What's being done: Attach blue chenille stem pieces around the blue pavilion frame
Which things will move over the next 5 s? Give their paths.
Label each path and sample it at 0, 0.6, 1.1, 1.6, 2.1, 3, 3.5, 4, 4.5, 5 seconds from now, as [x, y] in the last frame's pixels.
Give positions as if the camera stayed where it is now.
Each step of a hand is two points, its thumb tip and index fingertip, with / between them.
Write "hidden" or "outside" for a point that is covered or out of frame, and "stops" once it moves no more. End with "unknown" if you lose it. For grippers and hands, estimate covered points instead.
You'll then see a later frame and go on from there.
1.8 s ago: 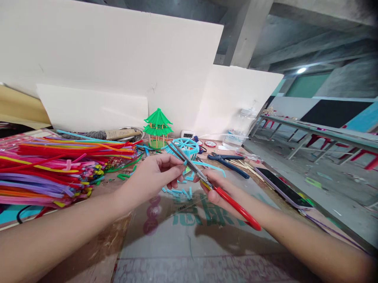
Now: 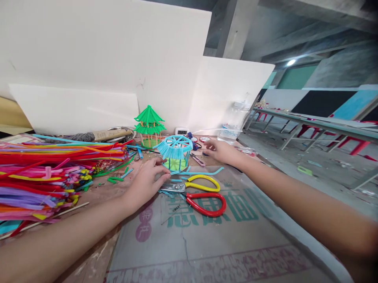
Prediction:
dark blue hot glue gun: [193, 141] [192, 134] [213, 128] [208, 142] [202, 145] stops
right hand: [203, 151]/[203, 147] [194, 142]/[194, 139] [210, 141]/[207, 140] [207, 154]/[209, 162] [205, 156]/[210, 162] [204, 158]/[200, 154] [204, 158]/[200, 149] [206, 157]/[205, 161] [206, 157]/[208, 163] [205, 157]/[199, 150]

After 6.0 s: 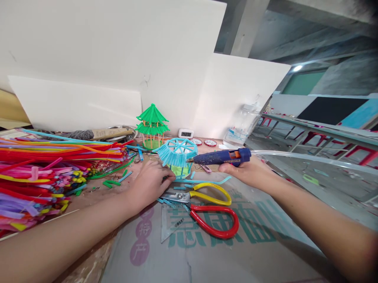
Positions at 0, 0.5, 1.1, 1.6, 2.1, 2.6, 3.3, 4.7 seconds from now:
dark blue hot glue gun: [223, 157] [223, 162] [225, 158] [224, 159] [224, 155] [235, 134] [200, 141] [204, 140]
left hand: [173, 178]/[174, 179] [174, 177]/[174, 179] [173, 177]/[174, 179] [173, 177]/[174, 178] [173, 177]/[174, 178] [173, 177]/[174, 179] [174, 176]/[174, 179] [177, 168]/[180, 170]
right hand: [214, 166]/[208, 159] [215, 172]/[209, 164] [217, 168]/[212, 166] [214, 167]/[208, 159] [214, 163]/[212, 164] [228, 140]/[221, 154] [194, 146]/[197, 148] [194, 177]/[195, 182]

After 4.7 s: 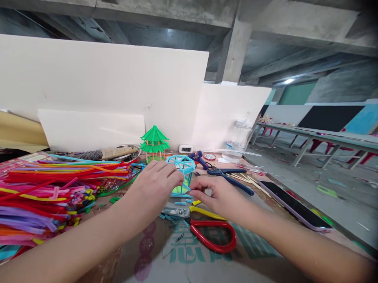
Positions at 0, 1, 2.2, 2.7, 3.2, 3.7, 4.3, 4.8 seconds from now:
short blue chenille stem piece: hidden [198, 170] [196, 169] [199, 164] [199, 165] [196, 168] [191, 172] [190, 173]
left hand: [176, 184]/[178, 186] [159, 180]/[157, 182] [167, 185]/[163, 190] stops
right hand: [191, 192]/[192, 196] [196, 175]/[198, 180] [198, 172]/[198, 171] [200, 168]/[203, 174] [200, 169]/[201, 172] [197, 170]/[201, 175] [192, 175]/[197, 178] [191, 176]/[196, 178]

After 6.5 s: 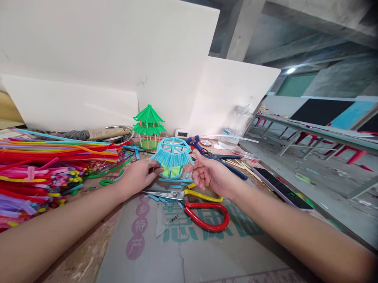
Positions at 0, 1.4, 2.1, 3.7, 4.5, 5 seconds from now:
left hand: [163, 169]/[158, 174] [161, 167]/[158, 172] [158, 162]/[155, 167] [158, 164]/[159, 165] unknown
right hand: [194, 153]/[189, 172] [187, 180]/[196, 188] [207, 150]/[206, 156] [174, 155]/[179, 157] [198, 124]/[196, 126] [193, 152]/[189, 155]

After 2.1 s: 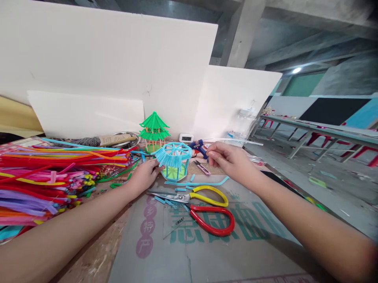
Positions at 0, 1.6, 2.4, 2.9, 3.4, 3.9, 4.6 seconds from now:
right hand: [210, 154]/[209, 160] [179, 159]/[183, 161] [200, 130]/[198, 133] [197, 157]/[193, 159] [185, 167]/[181, 172] [180, 173]/[178, 175] [180, 176]/[185, 187]

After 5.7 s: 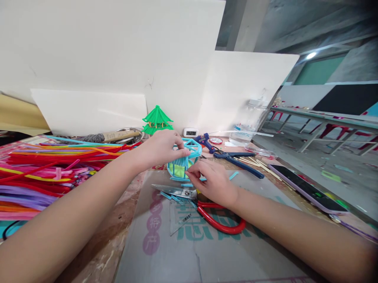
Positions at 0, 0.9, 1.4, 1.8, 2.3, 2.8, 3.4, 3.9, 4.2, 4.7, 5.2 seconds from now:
left hand: [191, 152]/[182, 154] [190, 151]/[182, 154] [191, 151]/[183, 153] [191, 152]/[182, 154] [191, 152]/[182, 155] [191, 152]/[183, 155] [191, 152]/[182, 155] [191, 152]/[182, 155] [190, 151]/[182, 155] [184, 129]/[177, 140] [182, 130]/[173, 140]
right hand: [189, 172]/[191, 175] [189, 159]/[192, 173] [184, 164]/[189, 170] [183, 166]/[190, 172] [184, 167]/[188, 173] [193, 156]/[195, 176] [188, 159]/[196, 174] [186, 162]/[191, 171] [194, 155]/[194, 170] [202, 146]/[196, 151] [207, 142]/[202, 146]

